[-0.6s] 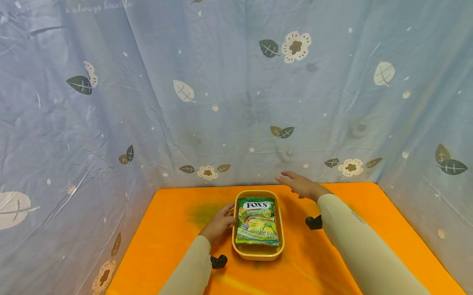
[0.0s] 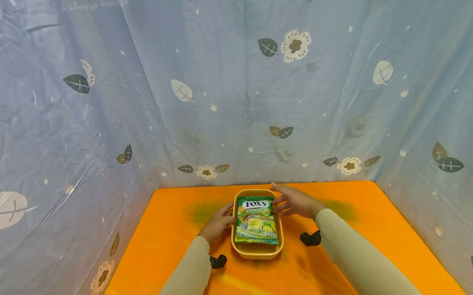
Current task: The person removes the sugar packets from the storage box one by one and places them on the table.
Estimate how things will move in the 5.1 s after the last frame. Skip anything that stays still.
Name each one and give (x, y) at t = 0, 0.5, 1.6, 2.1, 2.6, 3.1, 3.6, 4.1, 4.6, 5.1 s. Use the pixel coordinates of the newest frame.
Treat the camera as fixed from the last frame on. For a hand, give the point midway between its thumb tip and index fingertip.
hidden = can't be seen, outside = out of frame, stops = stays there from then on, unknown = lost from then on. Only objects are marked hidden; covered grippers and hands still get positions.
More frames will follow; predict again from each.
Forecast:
green Fox's candy packet: (256, 220) (256, 220) (253, 221) (253, 220) (256, 216) (266, 213) (280, 202) (294, 200) (299, 208) (298, 209)
right hand: (273, 187) (269, 195) (261, 209) (262, 210) (266, 206) (278, 202) (294, 193) (307, 191) (313, 199) (313, 203)

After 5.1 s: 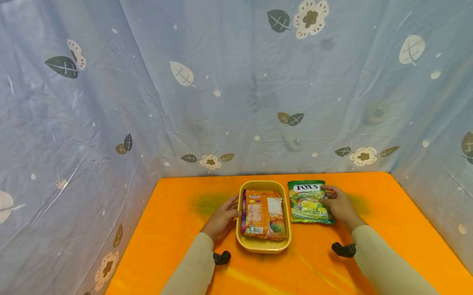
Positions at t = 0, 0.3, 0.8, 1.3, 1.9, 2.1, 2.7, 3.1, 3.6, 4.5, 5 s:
right hand: (323, 194) (324, 194) (336, 195) (341, 194) (331, 192) (327, 192) (297, 190) (280, 192) (268, 196) (271, 200) (270, 200)

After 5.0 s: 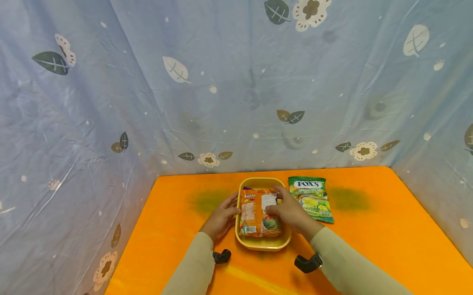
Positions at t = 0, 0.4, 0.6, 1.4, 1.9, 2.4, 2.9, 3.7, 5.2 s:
orange candy packet: (260, 212) (260, 214) (260, 214) (261, 214) (262, 213) (263, 211) (270, 203) (289, 195) (322, 193)
right hand: (270, 198) (269, 203) (270, 204) (271, 202) (271, 202) (274, 198) (282, 191) (304, 185) (341, 184)

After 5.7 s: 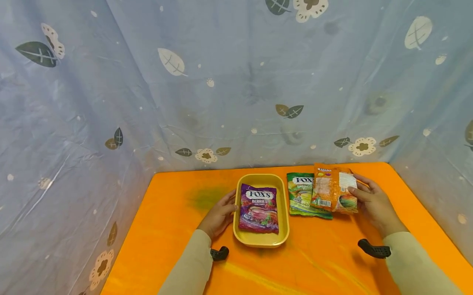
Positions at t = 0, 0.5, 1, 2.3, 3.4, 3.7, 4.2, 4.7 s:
orange candy packet: (335, 190) (347, 194) (350, 199) stops
right hand: (355, 180) (364, 184) (366, 188) (376, 190) (364, 183) (355, 181) (333, 180) (306, 185)

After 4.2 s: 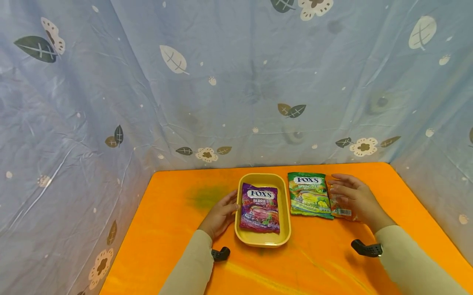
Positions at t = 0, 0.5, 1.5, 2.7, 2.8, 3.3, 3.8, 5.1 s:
right hand: (335, 181) (308, 185) (272, 190) (270, 197) (269, 196) (270, 196) (270, 194) (270, 190)

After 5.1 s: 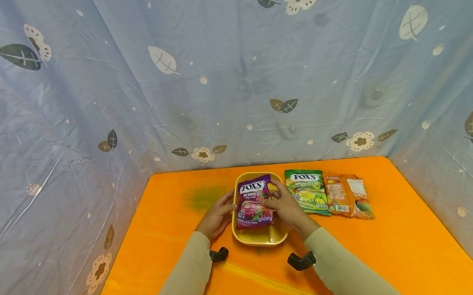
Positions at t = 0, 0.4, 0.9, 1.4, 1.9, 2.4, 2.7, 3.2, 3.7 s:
purple Fox's candy packet: (254, 202) (255, 202) (255, 201) (260, 199) (271, 199) (289, 200) (297, 203) (317, 209) (315, 228)
right hand: (266, 189) (266, 190) (266, 189) (272, 188) (286, 188) (305, 189) (313, 192) (332, 196) (330, 215)

